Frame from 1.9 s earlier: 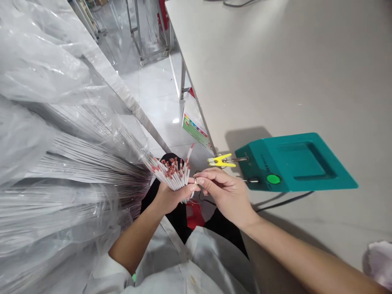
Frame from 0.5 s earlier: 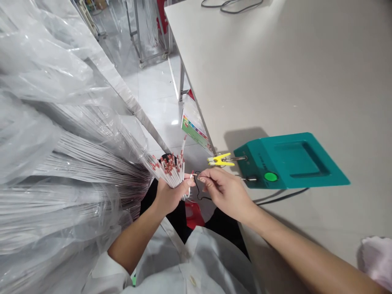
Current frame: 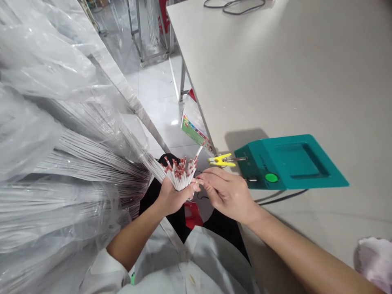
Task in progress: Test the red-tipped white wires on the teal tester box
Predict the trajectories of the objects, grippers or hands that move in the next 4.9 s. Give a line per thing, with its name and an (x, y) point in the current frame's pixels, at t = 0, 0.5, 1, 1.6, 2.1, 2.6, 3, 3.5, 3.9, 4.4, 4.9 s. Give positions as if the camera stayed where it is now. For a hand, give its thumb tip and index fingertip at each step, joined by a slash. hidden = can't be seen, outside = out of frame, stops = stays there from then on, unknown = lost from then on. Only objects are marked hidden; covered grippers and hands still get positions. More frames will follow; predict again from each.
left hand: (199, 185)/(198, 188) (197, 182)/(197, 187) (202, 173)/(201, 162) (211, 168)/(208, 157) (212, 169)/(208, 159) (198, 175)/(196, 175) (196, 185)/(197, 190) (191, 177)/(191, 179) (202, 189)/(201, 183) (183, 165)/(184, 170) (194, 177)/(197, 176)
right hand: (205, 180)/(197, 181) (202, 181)/(196, 178) (230, 165)/(225, 160) (231, 157)/(235, 167) (224, 164)/(218, 152) (216, 180)/(209, 173) (198, 184)/(196, 180) (205, 218)/(199, 217) (200, 179)/(200, 181) (209, 174)/(210, 180) (195, 184)/(192, 188)

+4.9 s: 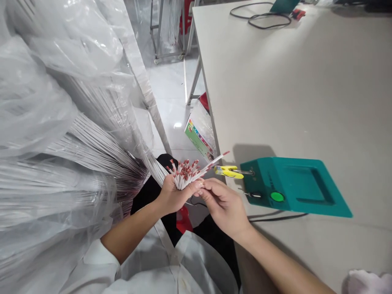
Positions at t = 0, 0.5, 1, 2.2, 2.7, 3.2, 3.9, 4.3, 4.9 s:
left hand: (200, 182)/(202, 181) (202, 180)/(201, 180) (205, 194)/(203, 197) (204, 192)/(197, 190) (204, 186)/(200, 191) (205, 187)/(203, 193) (207, 187)/(204, 191) (204, 188)/(202, 192) (208, 192)/(206, 191)
right hand: (199, 189)/(196, 193) (210, 185)/(205, 181) (217, 193)/(206, 194) (211, 190)/(207, 193) (213, 184)/(207, 182) (212, 188)/(208, 187) (214, 186)/(205, 184) (214, 189)/(208, 189) (219, 191)/(212, 189)

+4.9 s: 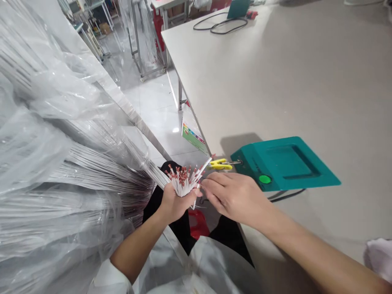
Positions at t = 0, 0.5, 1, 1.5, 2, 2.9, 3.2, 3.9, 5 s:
left hand: (200, 190)/(199, 190) (202, 173)/(201, 164) (209, 174)/(204, 162) (210, 174)/(207, 166) (202, 176)/(200, 172) (194, 192)/(197, 194) (196, 191)/(196, 189) (173, 169)/(172, 168) (193, 184)/(193, 187)
right hand: (208, 187)/(204, 187) (225, 164)/(223, 167) (232, 160)/(235, 168) (226, 168)/(222, 159) (216, 173)/(216, 156) (204, 189)/(201, 188) (199, 184)/(197, 183) (202, 182)/(203, 189) (199, 180)/(196, 185)

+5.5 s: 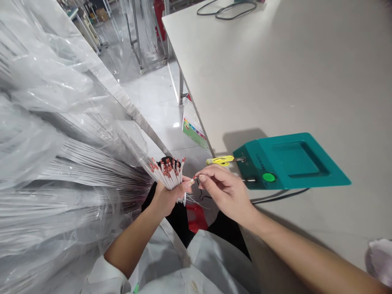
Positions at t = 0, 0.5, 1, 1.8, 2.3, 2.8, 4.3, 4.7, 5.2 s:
left hand: (190, 182)/(191, 184) (188, 192)/(187, 196) (189, 186)/(190, 190) (197, 183)/(197, 189) (198, 187)/(196, 191) (196, 188)/(194, 173) (209, 169)/(204, 156) (198, 172)/(196, 165) (190, 190)/(192, 188)
right hand: (202, 178)/(197, 178) (193, 191)/(192, 193) (195, 184)/(190, 187) (206, 184)/(200, 185) (204, 185)/(196, 186) (202, 188)/(206, 200) (224, 169)/(218, 148) (219, 173)/(217, 155) (195, 189)/(191, 183)

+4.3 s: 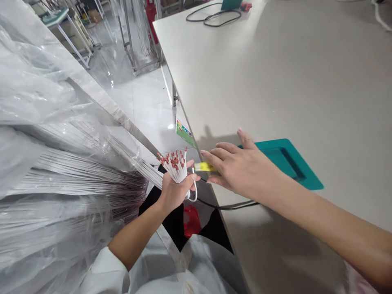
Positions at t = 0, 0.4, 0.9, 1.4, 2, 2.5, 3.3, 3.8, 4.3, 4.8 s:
left hand: (195, 175)/(192, 162) (183, 179)/(183, 171) (176, 198)/(178, 195) (180, 200)/(183, 198) (173, 182)/(176, 186) (182, 185)/(181, 187) (180, 191)/(180, 198) (178, 207)/(176, 211) (177, 193)/(178, 197) (183, 191)/(182, 193)
right hand: (209, 174)/(204, 155) (203, 180)/(201, 162) (180, 197)/(176, 191) (189, 204)/(187, 200) (188, 186)/(188, 191) (188, 188)/(182, 187) (187, 186)/(183, 187) (180, 204)/(177, 208) (181, 190)/(178, 193) (187, 184)/(183, 188)

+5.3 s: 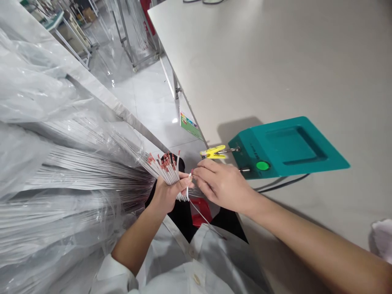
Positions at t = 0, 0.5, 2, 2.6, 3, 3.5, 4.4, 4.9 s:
left hand: (189, 179)/(190, 181) (194, 185)/(193, 190) (190, 181)/(191, 184) (190, 182)/(185, 175) (193, 175)/(191, 162) (197, 162)/(195, 151) (197, 163)/(196, 152) (186, 171)/(184, 168)
right hand: (199, 177)/(194, 177) (199, 180)/(195, 186) (194, 176)/(190, 178) (196, 175)/(192, 178) (222, 162)/(217, 153) (224, 149)/(224, 157) (215, 160)/(207, 143) (201, 175)/(191, 170)

